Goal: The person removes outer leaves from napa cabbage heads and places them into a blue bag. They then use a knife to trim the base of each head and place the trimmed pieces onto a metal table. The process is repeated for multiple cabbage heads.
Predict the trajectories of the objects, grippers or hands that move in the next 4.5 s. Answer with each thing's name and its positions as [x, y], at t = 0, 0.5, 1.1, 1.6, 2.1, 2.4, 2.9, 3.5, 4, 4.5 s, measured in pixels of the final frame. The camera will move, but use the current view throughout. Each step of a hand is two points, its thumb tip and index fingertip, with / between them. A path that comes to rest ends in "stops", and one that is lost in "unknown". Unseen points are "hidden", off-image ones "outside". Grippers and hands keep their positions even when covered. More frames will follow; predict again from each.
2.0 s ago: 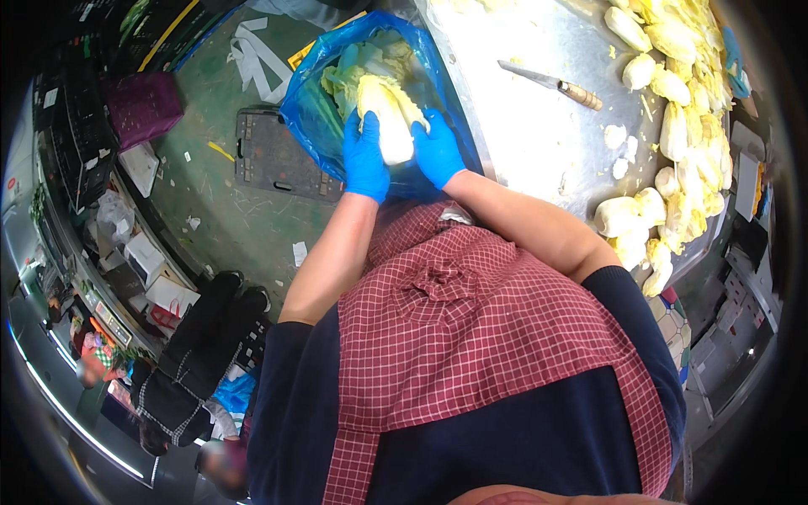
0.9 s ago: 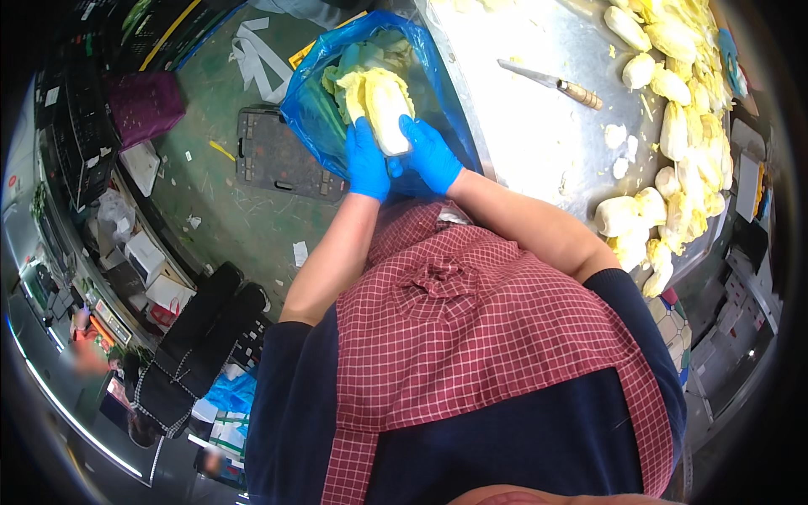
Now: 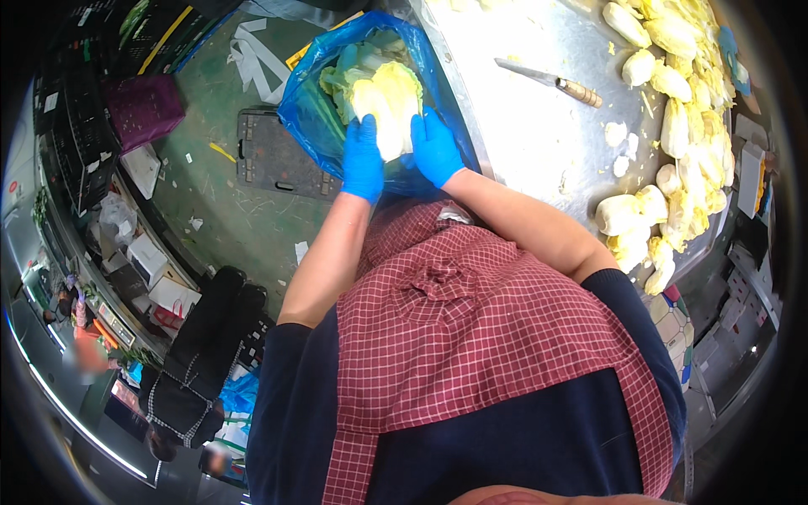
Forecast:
small napa cabbage head: [379, 119] [373, 122] [374, 112] [376, 121] [379, 114] [380, 112] [379, 116] [384, 128] [365, 129] [360, 129]
left hand: [369, 115]/[372, 110] [366, 123]/[372, 113] [351, 120]/[371, 106] [349, 121]/[374, 112] [363, 122]/[377, 118] [377, 125]/[373, 124] [371, 126]/[371, 124] [368, 129]/[375, 131] [360, 127]/[367, 118] [331, 126]/[362, 116]
right hand: [407, 128]/[411, 125] [411, 123]/[424, 108] [385, 146]/[395, 119] [387, 153]/[396, 119] [379, 141]/[398, 112] [385, 135]/[400, 110] [385, 139]/[397, 105] [392, 142]/[395, 117] [405, 135]/[400, 107] [393, 139]/[398, 110]

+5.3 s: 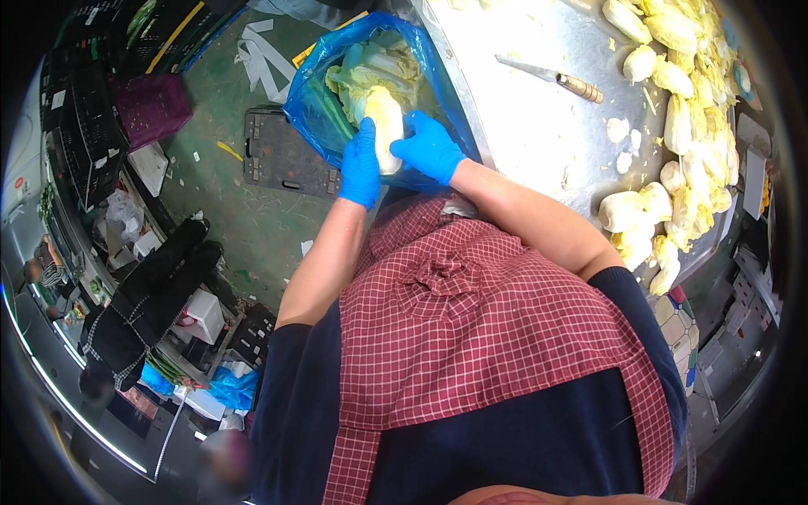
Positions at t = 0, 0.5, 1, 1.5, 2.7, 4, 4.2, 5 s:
small napa cabbage head: [384, 129] [362, 125] [361, 126] [364, 118] [587, 0] hidden hidden hidden
plump napa cabbage head: [621, 210] [621, 210] [621, 210] [621, 210] [621, 210] [414, 124] [390, 139] [365, 158]
knife with wooden handle: [555, 77] [555, 77] [555, 77] [555, 77] [555, 77] [540, 84] [444, 130] [391, 161]
narrow yellow cabbage leaf: hidden [411, 116] [416, 120] [423, 116] [584, 265] [577, 262] hidden hidden
left hand: [366, 119]/[385, 118] [345, 118]/[361, 109] [338, 119]/[376, 111] [338, 110]/[380, 102] [594, 12]/[591, 1] [436, 149]/[409, 104] [409, 156]/[383, 121] [381, 174]/[360, 140]
right hand: [390, 148]/[401, 130] [408, 143]/[397, 116] [408, 134]/[397, 117] [414, 148]/[396, 111] [563, 271]/[570, 254] [544, 94]/[542, 81] [458, 144]/[448, 143] [395, 172]/[401, 161]

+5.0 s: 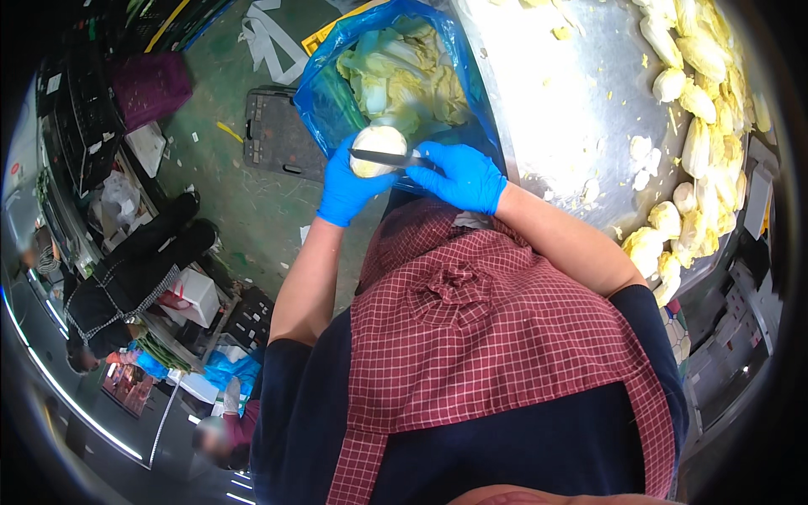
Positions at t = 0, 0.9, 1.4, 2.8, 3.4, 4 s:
plump napa cabbage head: [377, 153] [370, 158] [385, 150] [405, 137] [389, 115] [392, 125]
knife with wooden handle: [409, 160] [402, 156] [497, 112] [595, 122] stops
left hand: [397, 174]/[375, 134] [387, 179]/[366, 139] [396, 163]/[377, 124] [379, 97]/[371, 93] [375, 107]/[383, 100] [372, 111]/[387, 105]
right hand: [414, 174]/[420, 162] [413, 162]/[415, 156] [504, 134]/[500, 114] [416, 141]/[423, 105] [409, 135]/[420, 113] [409, 130]/[427, 98]

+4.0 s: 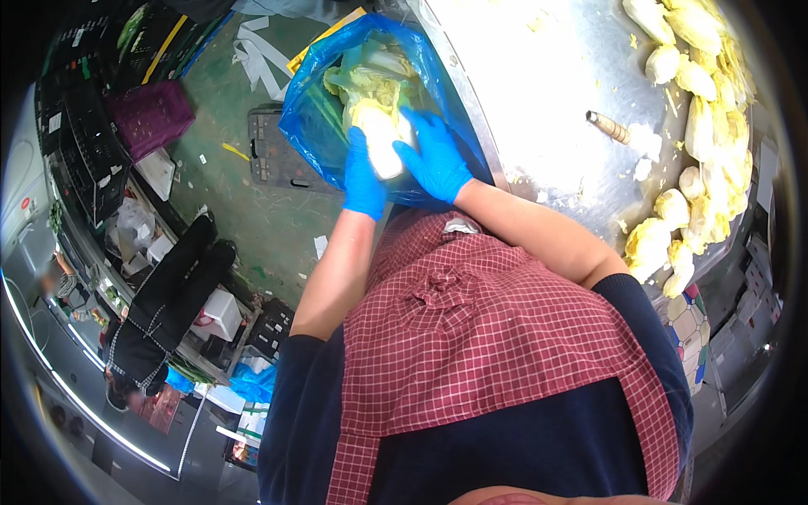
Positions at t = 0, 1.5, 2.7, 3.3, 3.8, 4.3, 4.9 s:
left hand: [357, 129]/[374, 120] [378, 133]/[371, 124] [370, 135]/[375, 123] [363, 103]/[371, 101] [357, 120]/[373, 118] [384, 121]/[379, 120] [361, 123]/[374, 120]
right hand: [394, 146]/[409, 110] [394, 154]/[405, 115] [406, 133]/[400, 143] [385, 151]/[405, 124] [386, 151]/[398, 121] [397, 152]/[403, 118] [404, 148]/[399, 123]

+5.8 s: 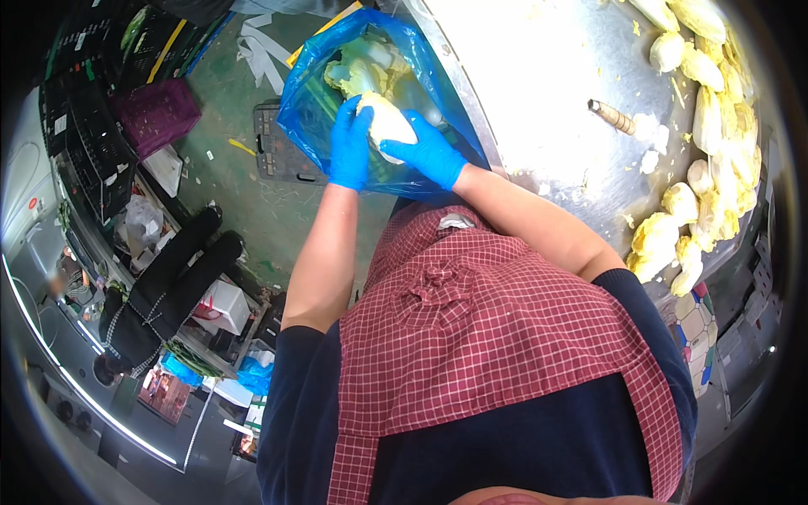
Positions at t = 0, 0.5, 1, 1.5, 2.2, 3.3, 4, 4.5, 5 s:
plump napa cabbage head: [386, 126] [383, 135] [383, 118] [379, 131] [377, 129] [372, 133] [377, 168] [389, 84] [589, 16]
left hand: [368, 109]/[365, 97] [352, 102]/[347, 93] [382, 117]/[376, 108] [373, 124]/[374, 114] [390, 126]/[375, 107] [345, 120]/[369, 113] [353, 141]/[385, 145] [341, 60]/[393, 44] outside/[599, 3]
right hand: [382, 144]/[387, 119] [381, 146]/[390, 125] [393, 134]/[397, 119] [396, 137]/[395, 120] [406, 130]/[411, 110] [401, 139]/[400, 114] [405, 115]/[410, 103] [416, 147]/[403, 142] [607, 104]/[608, 85]

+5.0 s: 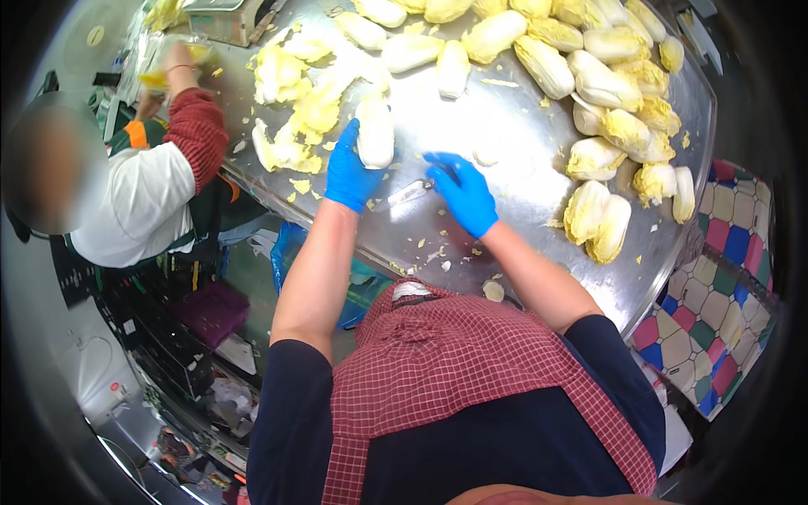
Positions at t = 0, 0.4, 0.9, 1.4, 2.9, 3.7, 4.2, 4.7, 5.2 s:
plump napa cabbage head: [374, 130] [386, 149] [390, 172] [390, 175] [377, 183] [379, 184] [352, 170] [372, 159] [373, 9]
pale yellow cabbage leaf: hidden hidden hidden hidden hidden [398, 175] [402, 181] [426, 163] [461, 96]
left hand: [354, 121]/[376, 109] [360, 139]/[389, 133] [376, 159]/[386, 152] [387, 171]/[382, 157] [381, 185]/[370, 165] [373, 177]/[371, 166] [326, 162]/[348, 148] [372, 147]/[378, 137] [363, 1]/[377, 2]
right hand: [435, 173]/[432, 155] [396, 171]/[408, 140] [399, 167]/[401, 137] [408, 168]/[406, 144] [395, 180]/[391, 159] [397, 178]/[389, 165] [410, 166]/[397, 159] [410, 155]/[407, 142] [440, 80]/[457, 68]

